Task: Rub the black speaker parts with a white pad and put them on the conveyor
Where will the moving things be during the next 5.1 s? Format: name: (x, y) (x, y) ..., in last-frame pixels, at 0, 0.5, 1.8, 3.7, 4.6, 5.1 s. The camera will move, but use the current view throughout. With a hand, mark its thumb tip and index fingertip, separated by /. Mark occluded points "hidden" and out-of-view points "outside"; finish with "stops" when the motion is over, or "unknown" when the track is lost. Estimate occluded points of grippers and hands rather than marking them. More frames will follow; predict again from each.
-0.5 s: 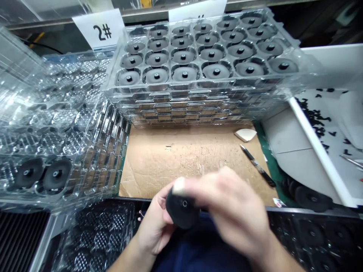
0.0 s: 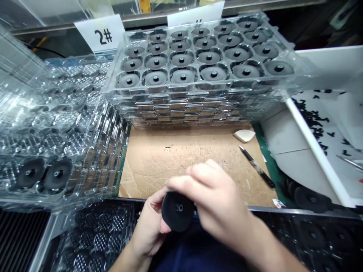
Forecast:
black speaker part: hidden hidden (182, 201) (180, 199) (164, 198) (158, 186)
white wedge pad: (170, 184) (163, 173) (201, 211) hidden (155, 182) (162, 196)
right hand: (173, 201)/(160, 201) (179, 180)/(165, 180) (210, 209)/(191, 204) (189, 184)/(169, 185) (165, 191)/(154, 181) (173, 200)/(159, 197)

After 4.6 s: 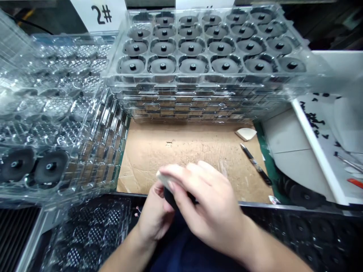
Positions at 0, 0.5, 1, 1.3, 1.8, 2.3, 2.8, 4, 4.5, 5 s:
black speaker part: (172, 196) (165, 184) (163, 179) (170, 182) (177, 189) (175, 177) (185, 203) (167, 191) (163, 199) (160, 206)
white wedge pad: (164, 180) (175, 197) (192, 177) (208, 168) (175, 173) (202, 186) (174, 188) hidden hidden (170, 169)
left hand: (167, 200)/(172, 167) (160, 195)/(166, 165) (150, 185)/(163, 161) (166, 189)/(170, 164) (170, 205)/(172, 165) (170, 184)/(167, 157) (188, 205)/(182, 170) (164, 186)/(178, 173) unknown
right hand: (176, 190)/(163, 179) (183, 200)/(167, 196) (192, 175)/(186, 169) (202, 170)/(195, 159) (193, 186)/(180, 170) (206, 185)/(200, 176) (191, 203)/(174, 193) (183, 178)/(175, 180) (168, 190)/(153, 192) (174, 183)/(159, 184)

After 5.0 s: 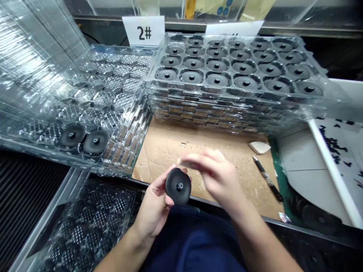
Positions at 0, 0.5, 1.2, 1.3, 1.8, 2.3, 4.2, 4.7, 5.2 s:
black speaker part: (179, 186) (176, 186) (164, 186) (160, 182) (166, 196) (113, 208) hidden hidden hidden
white wedge pad: (186, 162) (182, 183) (200, 175) (198, 174) (201, 175) stops
left hand: (181, 196)/(174, 167) (174, 189)/(170, 166) (147, 180)/(168, 168) (148, 182)/(160, 162) (173, 213)/(159, 173) (116, 205)/(117, 202) unknown
right hand: (195, 168)/(181, 168) (194, 187)/(183, 174) (198, 180)/(195, 170) (201, 178)/(203, 163) (183, 206)/(176, 189) (159, 219)/(156, 213) unknown

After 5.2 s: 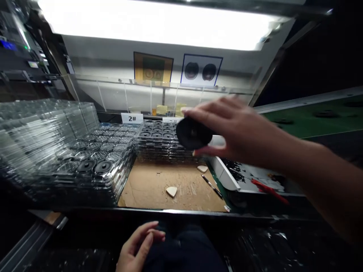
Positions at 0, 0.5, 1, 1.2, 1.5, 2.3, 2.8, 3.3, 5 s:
white wedge pad: (172, 191) (172, 191) (171, 189) (170, 186) (167, 181) (159, 166) (167, 177) (166, 180) hidden
black speaker part: (193, 132) (169, 198) (156, 182) (154, 180) (155, 177) (161, 177) (164, 172) (162, 176) (167, 180)
right hand: (193, 153)/(182, 116) (168, 215)/(162, 189) (172, 189)/(169, 185) (171, 185)/(169, 184) (165, 179)/(162, 178) (164, 169)/(159, 165) (173, 176)/(167, 172) (171, 174)/(165, 173) (171, 168)/(163, 168)

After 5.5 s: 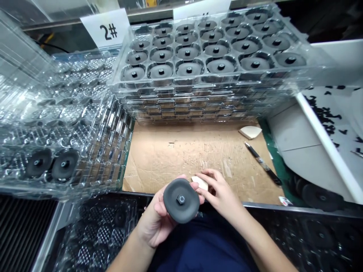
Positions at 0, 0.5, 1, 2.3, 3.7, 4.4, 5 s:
white wedge pad: (200, 184) (196, 185) (214, 189) (204, 170) (163, 175) (167, 172) (177, 165)
black speaker part: (181, 200) (182, 184) (181, 179) (173, 173) (177, 187) (179, 169) (180, 180)
left hand: (166, 206)/(184, 177) (181, 197)/(178, 165) (178, 193)/(176, 159) (164, 176)/(180, 158) (170, 187)/(189, 166) (172, 183)/(177, 160) (169, 188)/(182, 163)
right hand: (198, 186)/(195, 176) (207, 189)/(197, 171) (217, 189)/(210, 182) (206, 170)/(197, 163) (186, 169)/(169, 169) (185, 182)/(172, 165) (195, 172)/(179, 170)

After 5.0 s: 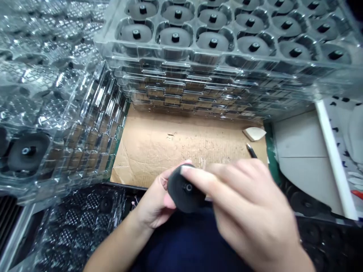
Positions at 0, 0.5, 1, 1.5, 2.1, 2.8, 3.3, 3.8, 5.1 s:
white wedge pad: (185, 171) (184, 175) (184, 179) (177, 163) (171, 175) (185, 198) (200, 161) (194, 164) (194, 164)
black speaker part: (187, 189) (180, 187) (183, 200) (182, 186) (179, 168) (187, 183) (187, 195) (188, 199) (207, 218)
left hand: (176, 202)/(188, 166) (168, 198)/(183, 164) (175, 213)/(193, 175) (178, 202)/(187, 166) (177, 183)/(178, 155) (190, 196)/(195, 169) (174, 202)/(191, 171) (165, 193)/(196, 177) (211, 233)/(199, 180)
right hand: (210, 183)/(188, 177) (195, 177)/(187, 177) (195, 182)/(174, 182) (198, 170)/(180, 169) (186, 186)/(171, 172) (210, 196)/(184, 192) (201, 159)/(191, 154) (211, 181)/(202, 170) (223, 222)/(221, 221)

